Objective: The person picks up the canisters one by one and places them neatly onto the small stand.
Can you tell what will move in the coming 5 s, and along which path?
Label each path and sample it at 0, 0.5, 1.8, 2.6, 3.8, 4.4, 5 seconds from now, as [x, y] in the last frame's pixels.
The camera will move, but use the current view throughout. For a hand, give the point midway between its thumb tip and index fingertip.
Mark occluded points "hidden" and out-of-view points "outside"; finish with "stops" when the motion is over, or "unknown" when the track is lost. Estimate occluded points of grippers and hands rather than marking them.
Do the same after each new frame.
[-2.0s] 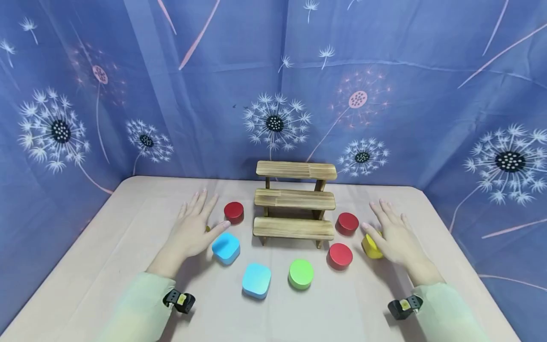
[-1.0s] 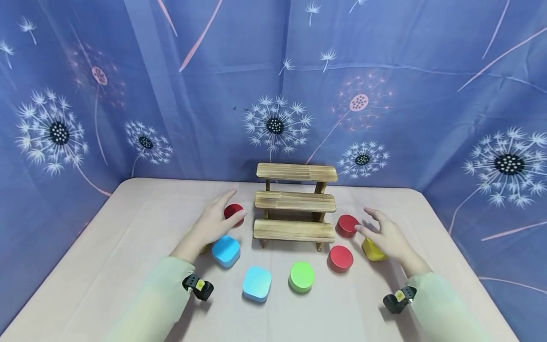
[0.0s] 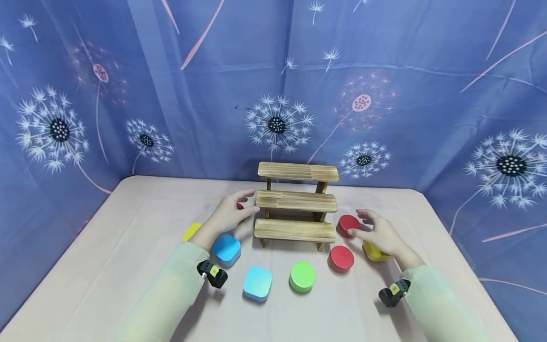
red round canister: [348, 226] [348, 226] [351, 222] [358, 212] [362, 193] [357, 186] [347, 180]
right hand: [357, 220] [355, 222] [354, 220] [361, 209] [366, 188] [361, 180] [351, 174]

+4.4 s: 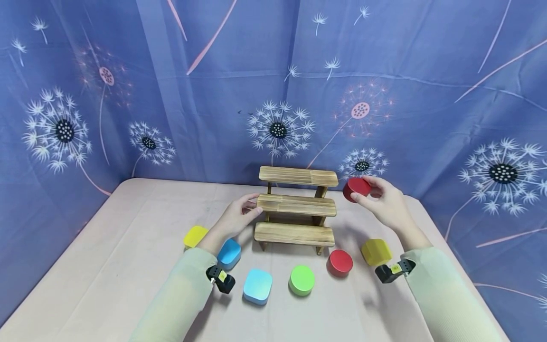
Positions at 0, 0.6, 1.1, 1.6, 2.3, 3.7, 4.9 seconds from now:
red round canister: [356, 190] [346, 185] [335, 180] [326, 177] [314, 173] [285, 167] [274, 167]
right hand: [360, 185] [350, 179] [339, 175] [330, 172] [316, 168] [286, 162] [276, 162]

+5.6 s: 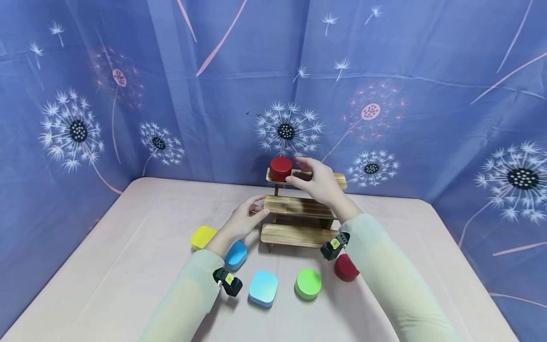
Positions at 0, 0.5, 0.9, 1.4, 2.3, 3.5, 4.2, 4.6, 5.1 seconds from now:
right hand: [294, 167] [304, 172] [312, 179] [322, 189] [335, 209] [347, 229] [346, 245] [344, 251] [345, 257]

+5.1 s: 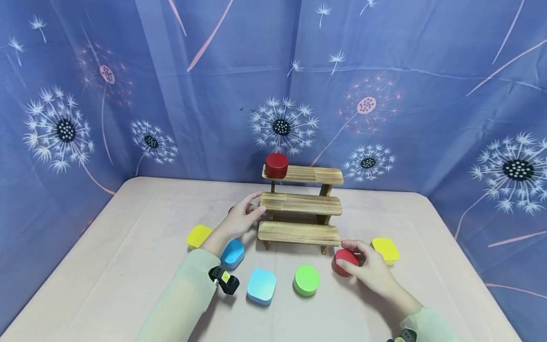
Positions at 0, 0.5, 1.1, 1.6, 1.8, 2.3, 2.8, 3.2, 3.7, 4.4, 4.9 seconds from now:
red round canister: [345, 262] [345, 262] [346, 262] [347, 262] [346, 261] [349, 259] [353, 255] [354, 251] [352, 243] [347, 233] [345, 225]
right hand: [343, 253] [342, 256] [341, 259] [341, 260] [341, 259] [345, 257] [348, 251] [349, 246] [348, 237] [345, 227] [341, 221]

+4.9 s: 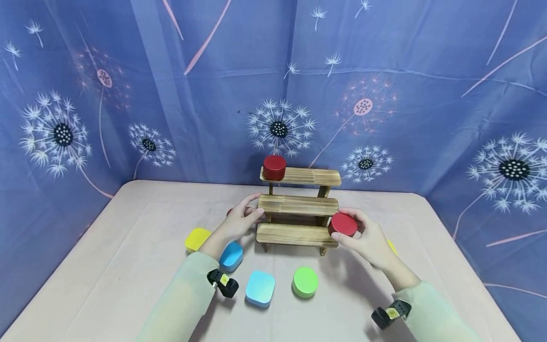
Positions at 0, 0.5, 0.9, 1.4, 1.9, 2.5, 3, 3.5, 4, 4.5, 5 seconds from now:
red round canister: [343, 226] [339, 219] [336, 210] [332, 199] [328, 195] [325, 191] [323, 186] [320, 178] [315, 175] [310, 172] [305, 170]
right hand: [339, 222] [335, 213] [332, 205] [329, 196] [326, 190] [322, 186] [319, 180] [317, 172] [311, 168] [307, 166] [300, 165]

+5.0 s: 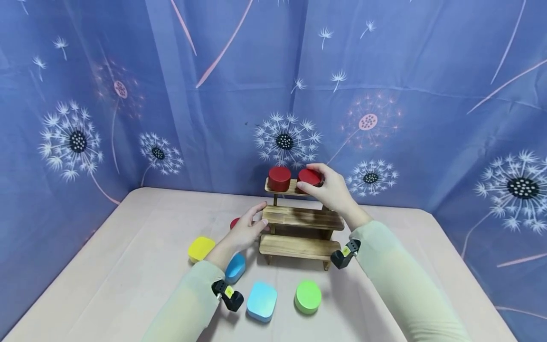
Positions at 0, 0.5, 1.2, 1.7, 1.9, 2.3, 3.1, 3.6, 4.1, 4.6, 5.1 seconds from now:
right hand: [305, 175] [306, 178] [324, 190] [334, 200] [336, 203] [344, 210] [363, 223] [369, 233] [376, 242] [382, 251] [388, 256]

